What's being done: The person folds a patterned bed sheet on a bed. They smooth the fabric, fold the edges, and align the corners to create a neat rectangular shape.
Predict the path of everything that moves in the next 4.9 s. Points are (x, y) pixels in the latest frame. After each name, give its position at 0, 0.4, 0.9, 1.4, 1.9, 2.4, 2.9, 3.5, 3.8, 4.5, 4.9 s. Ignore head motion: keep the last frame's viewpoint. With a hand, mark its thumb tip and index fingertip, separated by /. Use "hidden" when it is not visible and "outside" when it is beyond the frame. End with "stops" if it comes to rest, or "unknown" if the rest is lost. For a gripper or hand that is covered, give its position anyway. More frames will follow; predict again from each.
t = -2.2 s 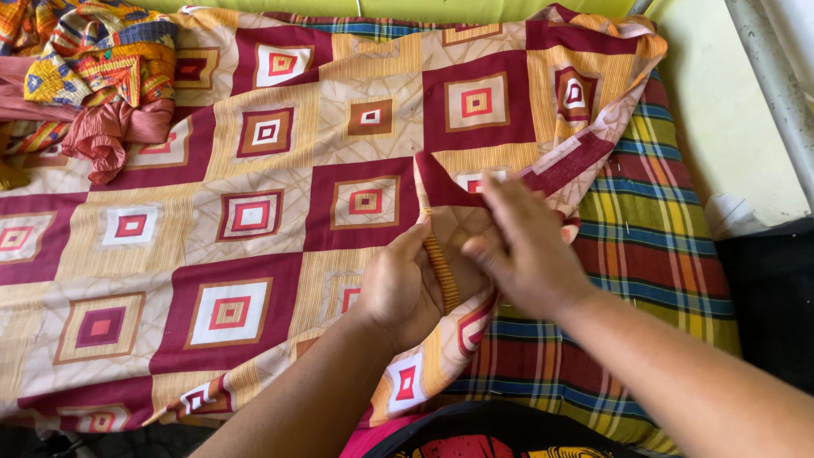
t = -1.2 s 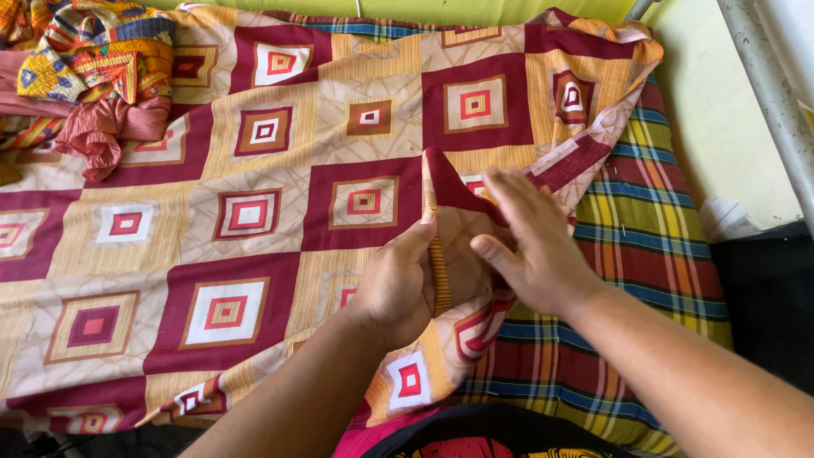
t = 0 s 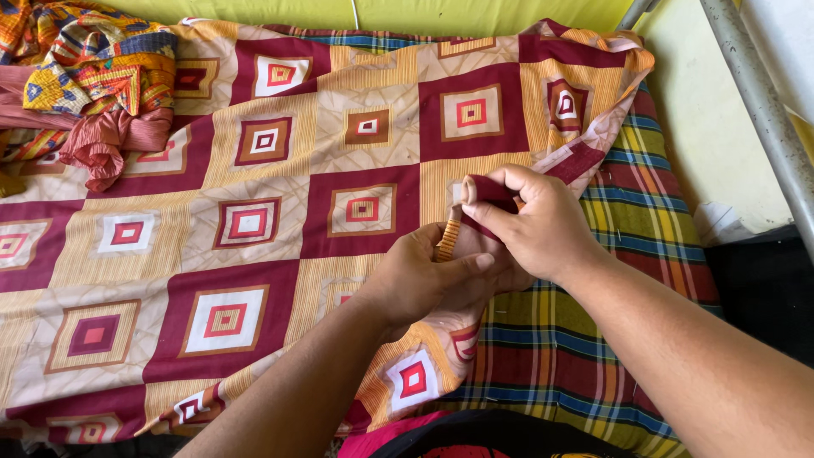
left hand: (486, 254)/(475, 246) (459, 219)/(498, 256) (426, 198)/(487, 215) (415, 205)/(468, 208) (413, 208)/(462, 207) (410, 212)/(461, 217) (426, 218)/(469, 224) (470, 248)/(490, 240) (480, 260)/(474, 242) (471, 267)/(450, 275) (430, 216)/(456, 223)
right hand: (467, 207)/(472, 191) (493, 157)/(509, 140) (464, 215)/(485, 137) (469, 260)/(487, 167) (502, 227)/(522, 163) (478, 245)/(500, 173) (507, 217)/(514, 164) (471, 241)/(474, 170) (479, 242)/(466, 225) (449, 237)/(448, 231) (503, 187)/(500, 176)

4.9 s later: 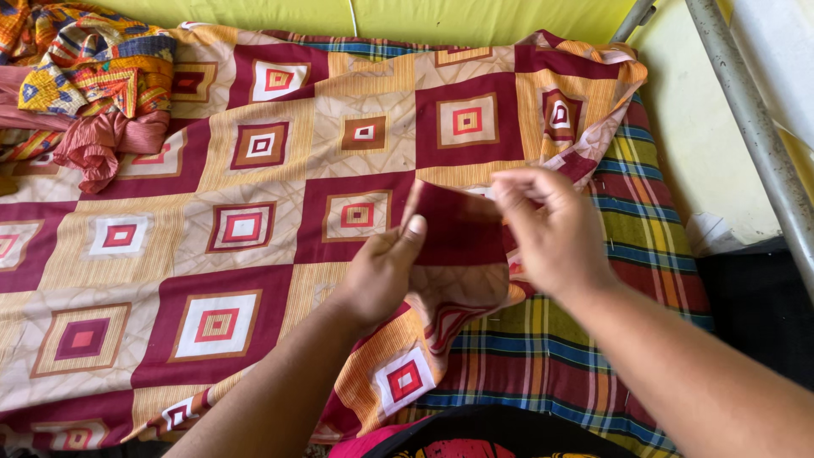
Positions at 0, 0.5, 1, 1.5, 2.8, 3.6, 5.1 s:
maroon and beige square-patterned bed sheet: (329, 220) (326, 219) (325, 214) (324, 213) (324, 214) (328, 215) (385, 198)
left hand: (421, 222)/(447, 229) (384, 209)/(451, 213) (408, 221)/(460, 226) (417, 210)/(465, 220) (472, 257)/(476, 259) (449, 229)/(464, 248) (601, 224)/(612, 196)
right hand: (492, 193)/(490, 182) (450, 260)/(466, 182) (448, 249)/(465, 184) (428, 282)/(439, 180) (481, 238)/(484, 225) (495, 226)/(514, 197) (662, 264)/(632, 262)

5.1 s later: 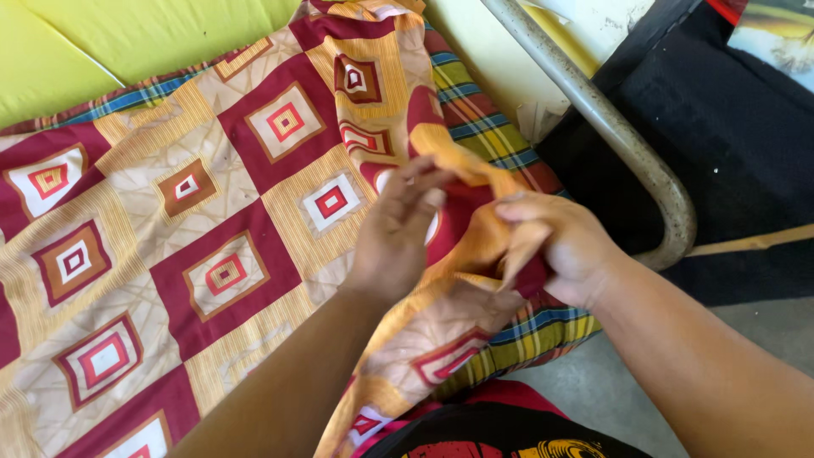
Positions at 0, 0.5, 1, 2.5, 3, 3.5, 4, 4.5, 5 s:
maroon and beige square-patterned bed sheet: (203, 290) (247, 267) (266, 275) (243, 336) (260, 344) (272, 322) (266, 319) (293, 299) (311, 306)
left hand: (434, 196)/(432, 162) (518, 164)/(542, 167) (500, 205)/(481, 199) (471, 249)/(467, 253) (530, 290)/(535, 225) (513, 295)/(507, 289) (595, 306)/(581, 296) (638, 346)/(649, 326) (540, 272)/(563, 241)
right hand: (501, 206)/(483, 211) (553, 181)/(533, 178) (587, 166)/(560, 159) (520, 225)/(529, 235) (550, 230)/(541, 272) (595, 309)/(601, 292) (629, 331)/(618, 317) (605, 275)/(588, 266) (621, 273)/(603, 264)

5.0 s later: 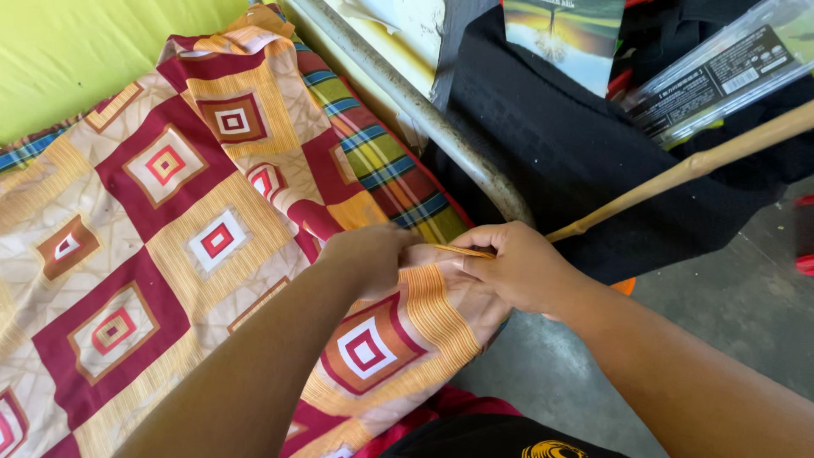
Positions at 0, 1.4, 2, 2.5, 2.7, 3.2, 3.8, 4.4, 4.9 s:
maroon and beige square-patterned bed sheet: (108, 337) (218, 266) (131, 311) (115, 323) (140, 308) (113, 309) (118, 323) (144, 304) (152, 323)
left hand: (393, 272)/(419, 238) (413, 114)/(387, 97) (213, 457)/outside outside outside outside outside outside outside
right hand: (457, 265)/(446, 257) (538, 196)/(540, 197) (546, 210)/(535, 202) (551, 195)/(546, 186) (541, 219)/(546, 191) outside outside (249, 457)/outside (39, 449)/(42, 448)

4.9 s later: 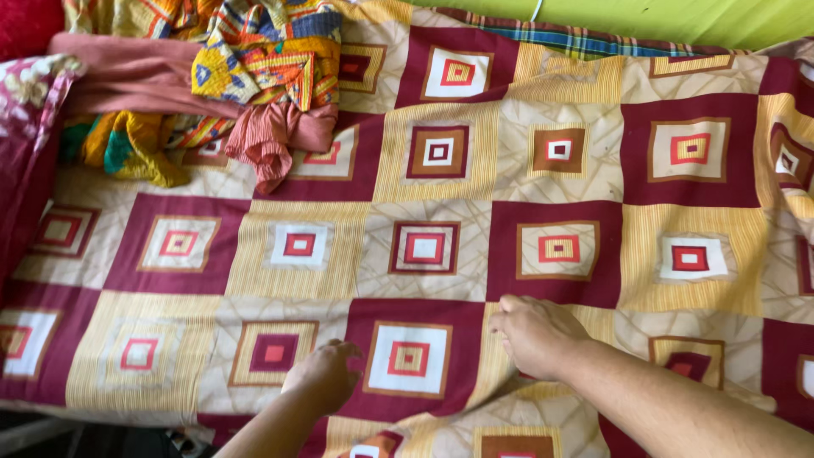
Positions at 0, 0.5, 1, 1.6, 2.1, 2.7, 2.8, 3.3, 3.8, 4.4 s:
maroon and beige square-patterned bed sheet: (521, 248) (521, 248) (481, 238) (486, 212) (484, 215) (485, 211) (483, 207) (492, 217) (477, 209) (481, 220)
left hand: (359, 371)/(359, 357) (389, 254)/(383, 221) (392, 236)/(391, 238) (415, 191)/(405, 167) (411, 163)/(403, 165) (405, 149)/(400, 149) (400, 149)/(399, 150) (419, 247)/(411, 244) (435, 266)/(423, 242) (434, 287)/(442, 285)
right hand: (509, 339)/(496, 331) (479, 255)/(468, 223) (471, 240)/(472, 240) (469, 197)/(476, 195) (485, 201)/(495, 178) (492, 179)/(494, 168) (479, 199)/(484, 188) (475, 263)/(477, 258) (473, 277)/(480, 258) (486, 296)/(484, 274)

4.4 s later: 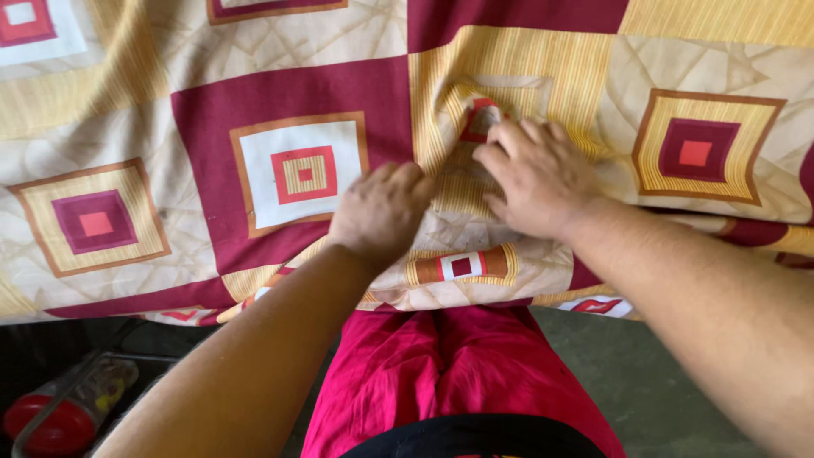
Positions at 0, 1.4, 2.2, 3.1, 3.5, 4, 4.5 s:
maroon and beige square-patterned bed sheet: (471, 19) outside outside outside outside outside outside
left hand: (409, 203)/(420, 193) (447, 138)/(434, 131) (445, 138)/(446, 141) (471, 36)/outside (483, 25)/outside (465, 90)/(469, 73) (506, 153)/(482, 151)
right hand: (494, 192)/(489, 152) (532, 144)/(543, 137) outside outside outside (531, 89)/(554, 61) (572, 99)/(573, 99)

